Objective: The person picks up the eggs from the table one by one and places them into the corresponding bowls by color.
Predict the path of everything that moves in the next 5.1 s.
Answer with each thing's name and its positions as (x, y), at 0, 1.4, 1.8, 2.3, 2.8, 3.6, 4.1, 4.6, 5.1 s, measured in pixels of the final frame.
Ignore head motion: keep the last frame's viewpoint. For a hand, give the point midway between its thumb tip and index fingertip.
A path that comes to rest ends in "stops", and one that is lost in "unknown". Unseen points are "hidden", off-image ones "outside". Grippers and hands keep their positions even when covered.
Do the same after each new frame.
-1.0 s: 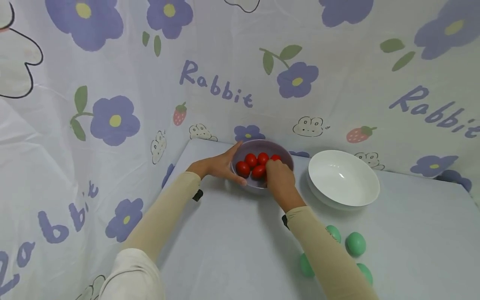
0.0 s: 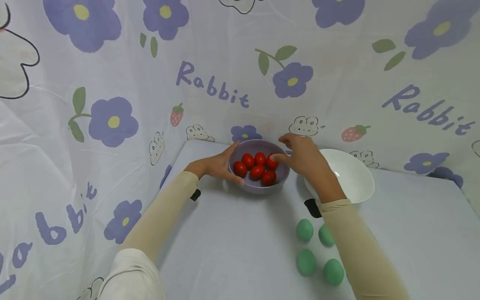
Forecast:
green egg: (305, 230) (305, 230) (305, 230) (305, 230) (305, 230) (307, 229) (325, 201) (329, 166) (331, 174)
left hand: (245, 160) (247, 160) (246, 160) (247, 158) (307, 193) (312, 224) (327, 199) (332, 167) (330, 174)
right hand: (277, 150) (377, 161) (355, 175) stops

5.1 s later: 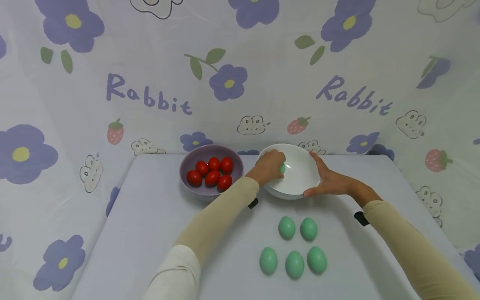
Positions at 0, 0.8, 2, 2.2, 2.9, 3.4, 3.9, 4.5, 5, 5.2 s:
green egg: (269, 261) (269, 261) (269, 261) (269, 261) (266, 253) (275, 182) (283, 158) (276, 162) (277, 166) (279, 168)
left hand: (283, 168) (286, 162) (274, 225) (273, 238) (272, 242) (278, 182) (287, 159) (281, 161) (281, 164) (282, 166)

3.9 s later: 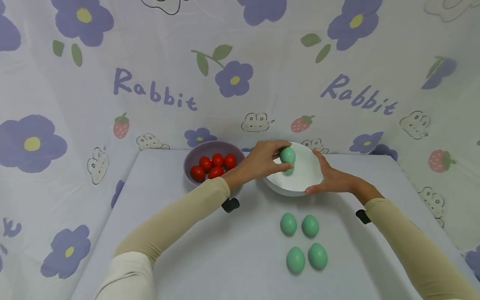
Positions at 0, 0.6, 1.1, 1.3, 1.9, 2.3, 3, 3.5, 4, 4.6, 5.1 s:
green egg: (287, 156) (280, 159) (281, 163) stops
left hand: (291, 156) (284, 159) (284, 162) (285, 164) (288, 167) (289, 166) (289, 152) (290, 145) (297, 190) (293, 215) (295, 216)

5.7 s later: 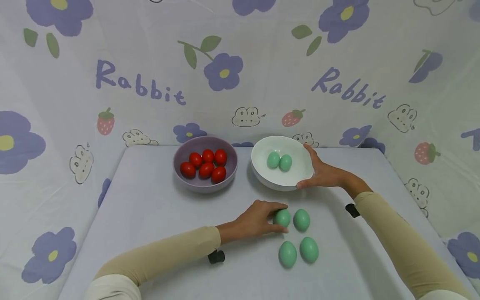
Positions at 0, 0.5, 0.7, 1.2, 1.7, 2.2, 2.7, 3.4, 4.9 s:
green egg: (282, 218) (289, 194) (284, 170) (272, 152) (269, 160) (269, 162) (270, 164) (271, 161) (266, 162)
left hand: (288, 213) (292, 190) (288, 171) (278, 153) (269, 162) (271, 163) (271, 165) (278, 158) (295, 234)

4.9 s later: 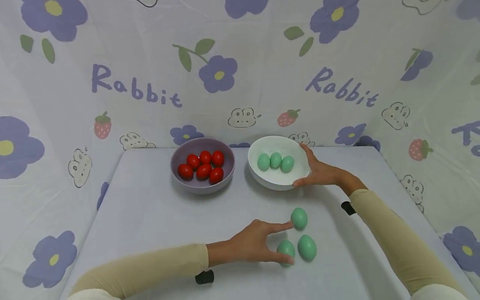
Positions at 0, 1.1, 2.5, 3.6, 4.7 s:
green egg: (286, 252) (286, 254) (265, 161) hidden hidden
left hand: (292, 233) (289, 245) (270, 161) stops

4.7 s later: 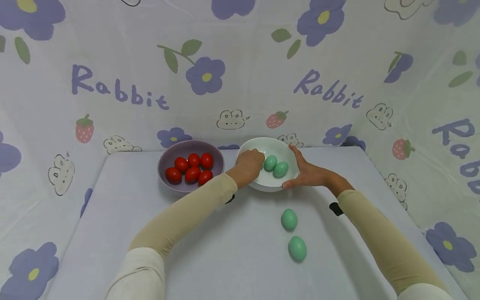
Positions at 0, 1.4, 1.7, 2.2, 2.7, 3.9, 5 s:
green egg: (289, 219) (289, 219) (289, 219) (289, 219) (289, 217) (288, 202) (266, 165)
left hand: (261, 163) (293, 182) (296, 199) (294, 208) (292, 211) (291, 196) (271, 166)

